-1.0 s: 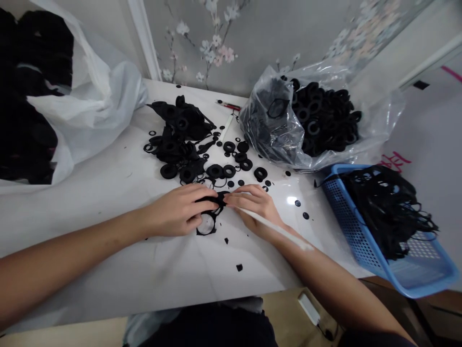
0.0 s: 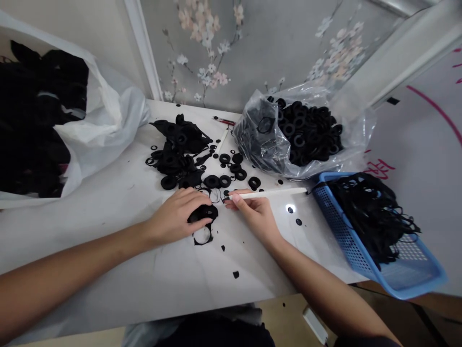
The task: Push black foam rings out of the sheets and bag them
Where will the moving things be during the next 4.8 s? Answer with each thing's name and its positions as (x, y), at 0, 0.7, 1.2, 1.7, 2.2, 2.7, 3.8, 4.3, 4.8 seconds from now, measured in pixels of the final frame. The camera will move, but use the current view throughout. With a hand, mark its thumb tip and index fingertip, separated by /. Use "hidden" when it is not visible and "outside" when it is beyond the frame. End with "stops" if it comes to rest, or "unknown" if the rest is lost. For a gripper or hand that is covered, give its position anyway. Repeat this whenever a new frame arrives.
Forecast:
long white stick tool: (269, 194) (263, 198) (264, 230) (259, 206) (272, 193) (276, 196) (277, 208) (263, 231) (272, 197)
black foam sheet with pre-cut rings: (204, 213) (202, 212) (204, 210) (205, 213) (193, 221) (205, 206) (207, 213) stops
left hand: (210, 216)/(210, 207) (209, 214)/(210, 204) (211, 213)/(208, 202) (203, 212)/(210, 212) (189, 229)/(192, 230) (212, 212)/(215, 187) (213, 213)/(210, 214) (214, 219)/(215, 216) (208, 213)/(214, 199)
right hand: (233, 194)/(229, 197) (228, 204)/(222, 205) (225, 209)/(213, 209) (231, 198)/(222, 201) (237, 195)/(234, 206) (245, 208)/(237, 208) (230, 208)/(224, 207) (230, 209)/(215, 210) (231, 200)/(223, 204)

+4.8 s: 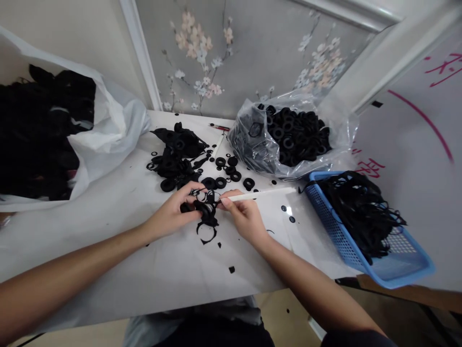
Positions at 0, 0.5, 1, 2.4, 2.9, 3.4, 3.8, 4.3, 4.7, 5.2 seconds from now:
long white stick tool: (261, 195) (253, 190) (275, 185) (265, 203) (260, 233) (249, 190) (260, 186) (279, 185) (260, 214) (227, 230)
black foam sheet with pre-cut rings: (205, 212) (208, 212) (197, 216) (203, 204) (203, 210) (204, 209) (210, 208) (230, 201) (219, 214) (219, 214)
stack of black foam rings: hidden hidden hidden hidden hidden hidden (195, 229) (193, 230) (187, 236) (206, 217)
left hand: (204, 211)/(209, 199) (197, 209)/(209, 209) (185, 228)/(180, 233) (209, 207)/(197, 195) (207, 216)/(203, 193) (205, 208)/(214, 203) (203, 209)/(211, 208) (194, 229)/(199, 230) (184, 235)/(196, 233) (203, 218)/(216, 210)
right hand: (224, 198)/(218, 202) (226, 195)/(223, 198) (246, 182)/(244, 185) (223, 205)/(217, 204) (225, 207)/(213, 208) (225, 195)/(224, 199) (227, 194)/(226, 197) (242, 188)/(237, 188) (232, 200)/(222, 197) (224, 211)/(216, 188)

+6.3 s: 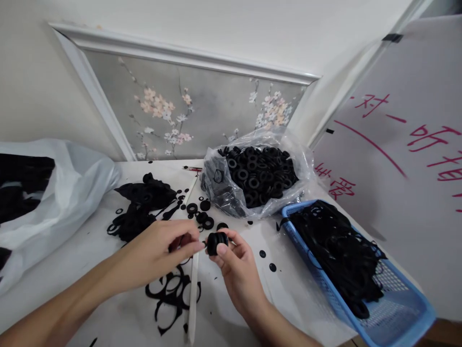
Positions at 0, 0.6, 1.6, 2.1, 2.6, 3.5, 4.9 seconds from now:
stack of black foam rings: (217, 243) (180, 265) (256, 219) (259, 214) (254, 214) (89, 208) (102, 190)
left hand: (200, 243)/(188, 251) (147, 252)/(185, 257) (208, 229)/(215, 219) (207, 227)/(214, 224) (224, 235)/(234, 231) (120, 225)/(66, 179) (124, 203)/(102, 170)
right hand: (218, 249)/(220, 235) (187, 272)/(198, 249) (256, 223)/(262, 215) (259, 215)/(262, 210) (256, 215)/(258, 208) (101, 222)/(155, 174) (121, 203)/(135, 160)

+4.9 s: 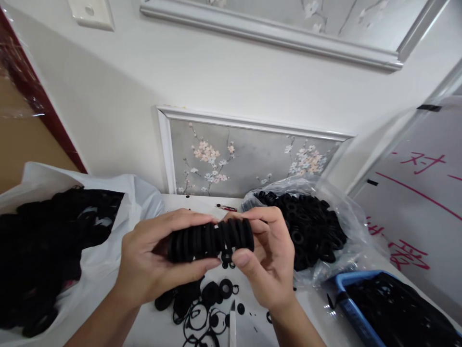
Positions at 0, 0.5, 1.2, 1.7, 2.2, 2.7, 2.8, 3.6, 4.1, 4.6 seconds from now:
stack of black foam rings: (211, 240) (210, 237) (207, 233) (201, 223) (216, 222) (243, 213) (242, 213) (214, 238) (179, 231) (194, 247)
left hand: (215, 251)/(213, 223) (220, 249)/(224, 215) (214, 244)/(218, 214) (211, 233)/(204, 192) (212, 234)/(212, 196) (227, 248)/(195, 188) (225, 247)/(197, 188) (223, 248)/(227, 204) (170, 194)/(195, 199) (189, 204)/(212, 214)
right hand: (227, 257)/(242, 219) (227, 249)/(242, 217) (228, 243)/(236, 216) (220, 230)/(225, 201) (199, 247)/(218, 200) (267, 201)/(220, 216) (267, 202)/(217, 219) (230, 214)/(203, 241) (224, 225)/(216, 225) (228, 259)/(221, 212)

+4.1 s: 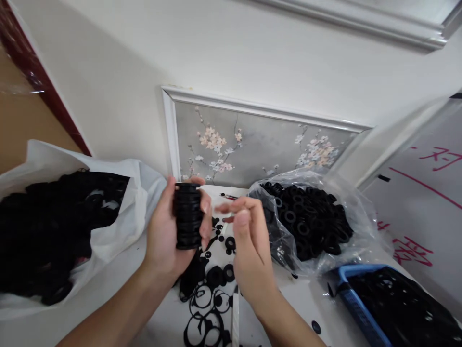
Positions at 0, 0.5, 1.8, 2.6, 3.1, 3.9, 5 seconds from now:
long white stick tool: (235, 324) (235, 324) (235, 324) (235, 324) (235, 324) (235, 324) (292, 313)
stack of black foam rings: (188, 216) (203, 233) (238, 226) (302, 195) hidden hidden hidden
small black foam piece with rings: hidden hidden hidden hidden hidden (199, 266) (216, 303)
left hand: (178, 177)/(204, 184) (197, 189)/(222, 199) (165, 211)/(213, 181) (165, 212)/(204, 185) (153, 195)/(203, 181) (205, 275)/(209, 253) (217, 313)/(221, 268)
right hand: (236, 212)/(225, 212) (244, 246)/(231, 199) (243, 205)/(224, 197) (307, 183)/(297, 174) (317, 179)/(304, 177) (244, 333)/(228, 280) (244, 295)/(246, 305)

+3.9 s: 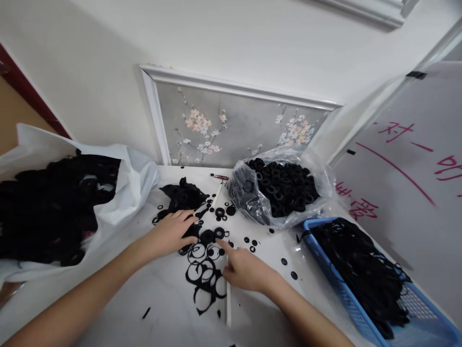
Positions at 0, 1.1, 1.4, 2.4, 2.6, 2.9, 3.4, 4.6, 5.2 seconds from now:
long white stick tool: (229, 294) (261, 247) (257, 249) (262, 252) (261, 253) (262, 255) (251, 277) (263, 272) (262, 271)
small black foam piece with rings: (192, 231) (207, 254) (206, 254) (210, 257) (210, 258) (211, 260) (212, 259) (211, 250) (211, 253)
left hand: (197, 237)/(199, 222) (208, 261)/(210, 230) (207, 260)/(210, 230) (205, 248)/(211, 239) (206, 250)/(212, 237) (209, 254)/(213, 237) (214, 262)/(215, 242) (212, 257)/(213, 237) (209, 258)/(215, 244)
right hand: (230, 271)/(217, 239) (227, 244)/(230, 251) (223, 250)/(230, 256) (226, 256)/(232, 260) (225, 257)/(231, 261) (225, 257)/(231, 261) (229, 253)/(229, 261) (225, 262)/(227, 264) (223, 262)/(221, 264)

